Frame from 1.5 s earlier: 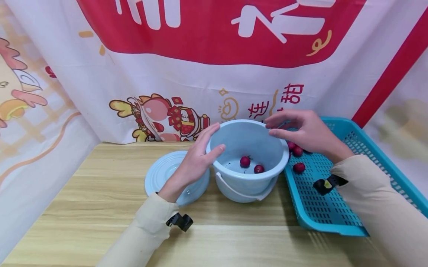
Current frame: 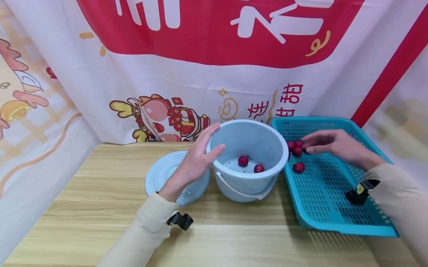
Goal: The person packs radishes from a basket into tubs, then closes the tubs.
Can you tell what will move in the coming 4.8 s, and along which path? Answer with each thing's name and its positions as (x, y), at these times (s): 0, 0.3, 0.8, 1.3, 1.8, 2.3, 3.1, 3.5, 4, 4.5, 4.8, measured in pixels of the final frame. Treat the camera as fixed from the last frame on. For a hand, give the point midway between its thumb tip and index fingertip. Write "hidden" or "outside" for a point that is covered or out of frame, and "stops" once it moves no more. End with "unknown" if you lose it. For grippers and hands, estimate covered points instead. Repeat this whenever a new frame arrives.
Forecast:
red radish: (299, 168) (299, 168) (299, 168) (298, 167) (299, 160) (301, 143) (306, 130) (305, 129) (295, 119) (264, 126) (254, 135)
right hand: (300, 144) (299, 149) (295, 161) (293, 165) (293, 158) (296, 143) (306, 127) (304, 126) (292, 118) (262, 123) (251, 134)

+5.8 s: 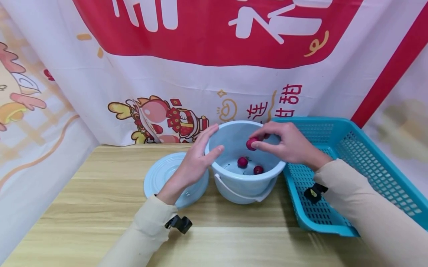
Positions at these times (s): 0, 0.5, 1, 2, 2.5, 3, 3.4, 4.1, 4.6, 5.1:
red radish: (252, 144) (252, 145) (254, 146) (250, 173) stops
right hand: (248, 143) (248, 143) (248, 146) (249, 145) (256, 135) (279, 118) (304, 117) (313, 123) (307, 131) (308, 140)

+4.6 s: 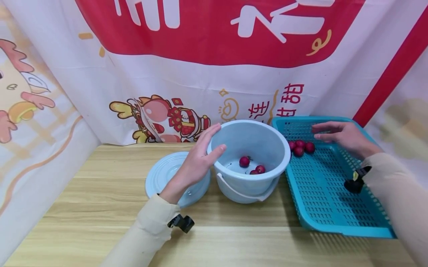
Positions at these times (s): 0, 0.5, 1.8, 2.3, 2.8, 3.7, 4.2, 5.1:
red radish: (309, 148) (309, 148) (309, 147) (309, 138) (311, 128) (309, 121) (305, 119) (257, 128)
right hand: (309, 131) (309, 139) (304, 146) (304, 137) (305, 128) (303, 120) (301, 118) (253, 128)

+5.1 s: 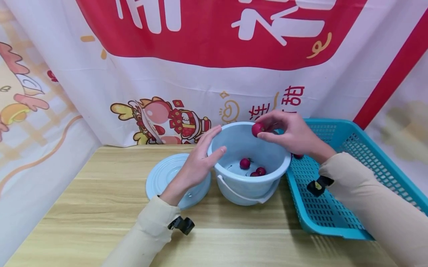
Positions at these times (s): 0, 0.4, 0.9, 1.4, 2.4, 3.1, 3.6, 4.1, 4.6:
red radish: (258, 130) (249, 139) (248, 142) (249, 145) (243, 172) stops
right hand: (254, 130) (245, 139) (245, 142) (245, 145) (246, 142) (265, 124) (283, 113) (293, 115) (299, 125)

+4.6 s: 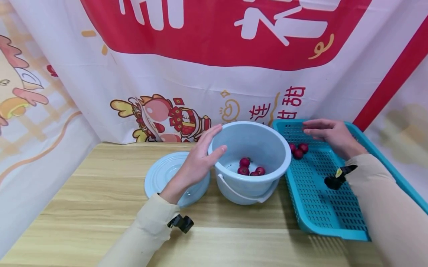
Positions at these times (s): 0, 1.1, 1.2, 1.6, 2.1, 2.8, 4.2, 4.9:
red radish: (304, 148) (304, 148) (304, 148) (303, 149) (303, 143) (299, 123) (281, 112) (246, 136)
right hand: (299, 126) (301, 145) (300, 147) (299, 149) (298, 143) (295, 121) (278, 110) (244, 136)

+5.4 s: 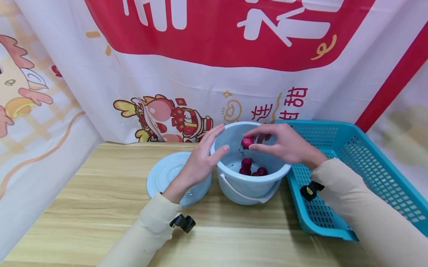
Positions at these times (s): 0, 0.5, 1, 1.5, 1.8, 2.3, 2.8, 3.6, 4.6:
right hand: (244, 143) (245, 144) (246, 142) (249, 140) (258, 135) (277, 123) (299, 117) (303, 133) (293, 152)

